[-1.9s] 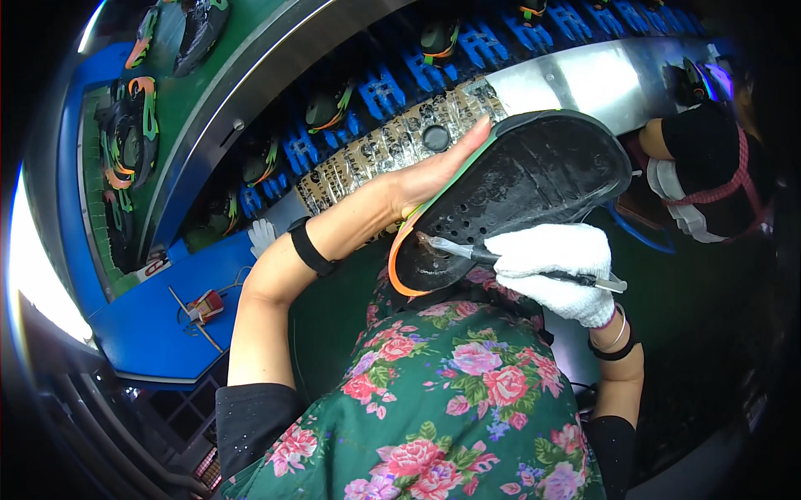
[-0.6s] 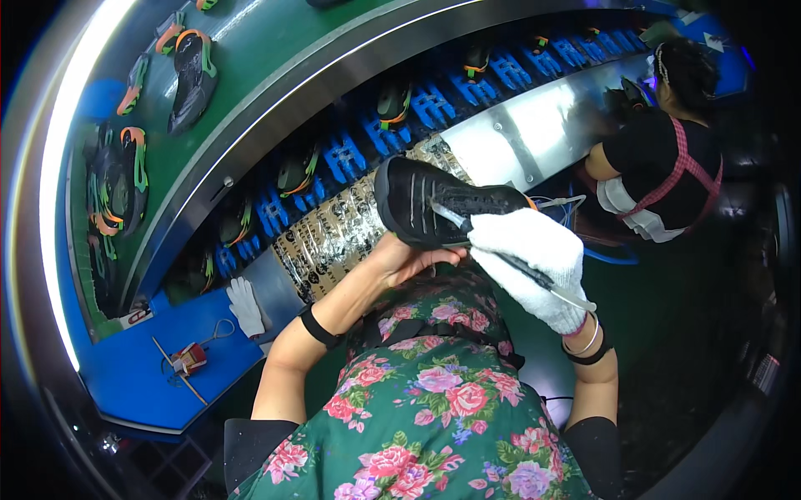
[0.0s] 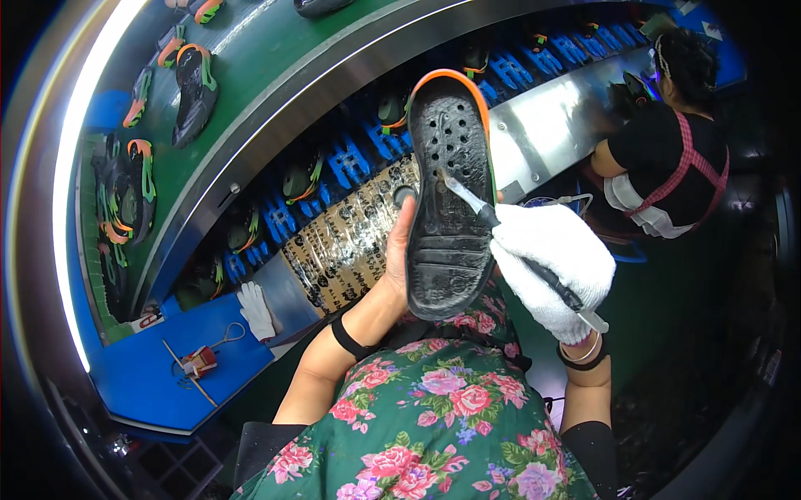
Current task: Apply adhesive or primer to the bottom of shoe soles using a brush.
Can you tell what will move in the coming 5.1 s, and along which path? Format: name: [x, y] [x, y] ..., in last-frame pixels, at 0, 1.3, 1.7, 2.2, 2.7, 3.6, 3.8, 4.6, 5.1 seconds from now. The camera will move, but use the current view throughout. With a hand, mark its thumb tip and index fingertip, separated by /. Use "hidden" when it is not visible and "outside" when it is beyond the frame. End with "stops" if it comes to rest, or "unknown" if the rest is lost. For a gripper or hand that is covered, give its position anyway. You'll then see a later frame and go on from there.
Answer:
black shoe sole with orange and green trim: [449, 194] [420, 174] [397, 162] [371, 148] [362, 143] [406, 141] [422, 146] [400, 145] [399, 122]
black-handled glue brush with tube: [513, 245] [459, 241] [457, 244] [450, 255] [453, 280] [462, 290] [471, 263] [440, 284] [474, 234]
left hand: [403, 190]/[480, 186] [385, 182]/[457, 165] [353, 162]/[438, 132] [335, 151]/[419, 115] [327, 148]/[415, 110] [351, 143]/[451, 135] [355, 134]/[448, 130] [342, 135]/[436, 129] [354, 124]/[445, 116]
right hand: [501, 249]/[506, 237] [455, 257]/[439, 243] [452, 264]/[453, 252] [437, 279]/[418, 264] [441, 291]/[439, 278] [447, 311]/[438, 298] [466, 279]/[459, 266] [435, 303]/[429, 288] [459, 243]/[458, 223]

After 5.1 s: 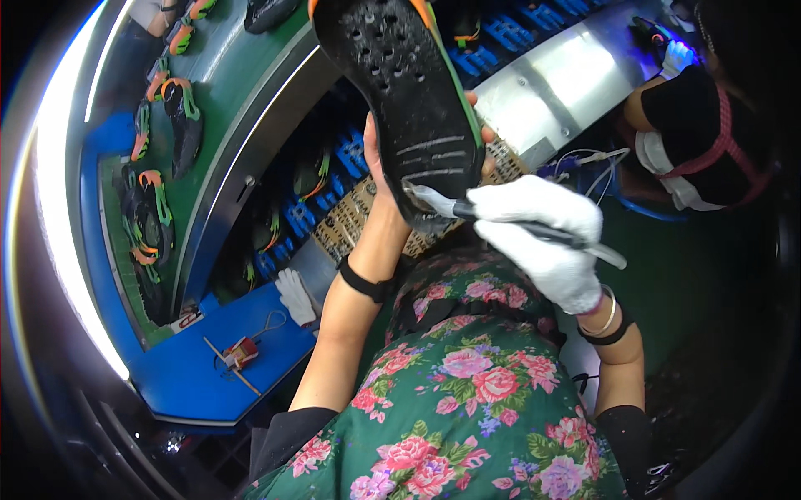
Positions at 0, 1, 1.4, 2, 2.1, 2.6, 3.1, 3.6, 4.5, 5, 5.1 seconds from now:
black shoe sole with orange and green trim: [411, 102] [436, 132] [442, 116] [428, 142] [428, 139] outside outside outside stops
black-handled glue brush with tube: [501, 219] [503, 234] [519, 245] [565, 257] [576, 250] [600, 219] [601, 205] [601, 176] [622, 151] [613, 150] [612, 153]
left hand: [363, 109]/[459, 88] [395, 130]/[473, 114] [395, 120]/[486, 112] [402, 146]/[457, 140] [398, 146]/[454, 140] [292, 41]/outside outside outside unknown
right hand: [486, 229]/[483, 208] [492, 251]/[480, 230] [498, 249]/[498, 228] [588, 261]/[596, 246] [598, 255]/[607, 240] [618, 228]/[624, 216] [616, 212]/[619, 201] [608, 178]/[607, 168] [629, 159]/[630, 147] [626, 159]/[628, 146] [622, 160]/[626, 148]

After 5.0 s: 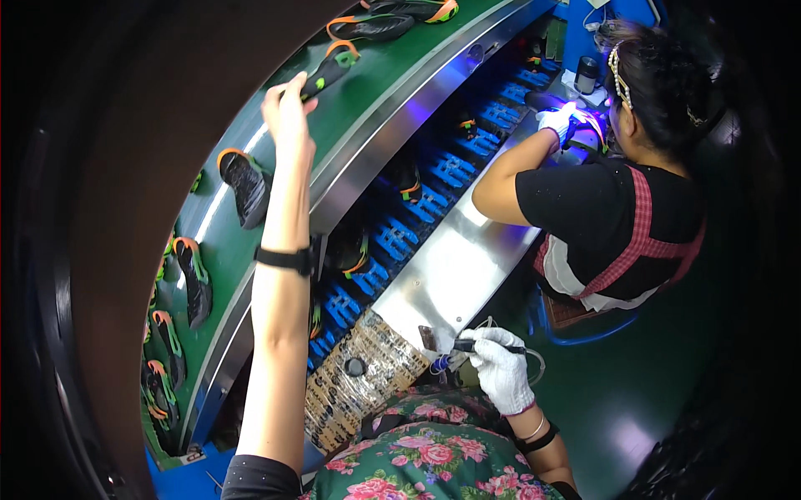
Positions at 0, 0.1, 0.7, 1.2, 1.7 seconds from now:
black-handled glue brush with tube: [466, 345] [468, 345] [418, 364] [338, 386] [314, 398]
black shoe sole with orange and green trim: [322, 75] [310, 110] [336, 394] [334, 393] [294, 394]
left hand: [303, 74]/[297, 82] [282, 116]/[273, 125] [308, 327]/[317, 330] [310, 363]/[359, 378] [281, 366]/[317, 348]
right hand: [481, 345]/[478, 337] [481, 346]/[481, 335] [427, 366]/[428, 359] [344, 396]/[336, 381] [313, 403]/[309, 399]

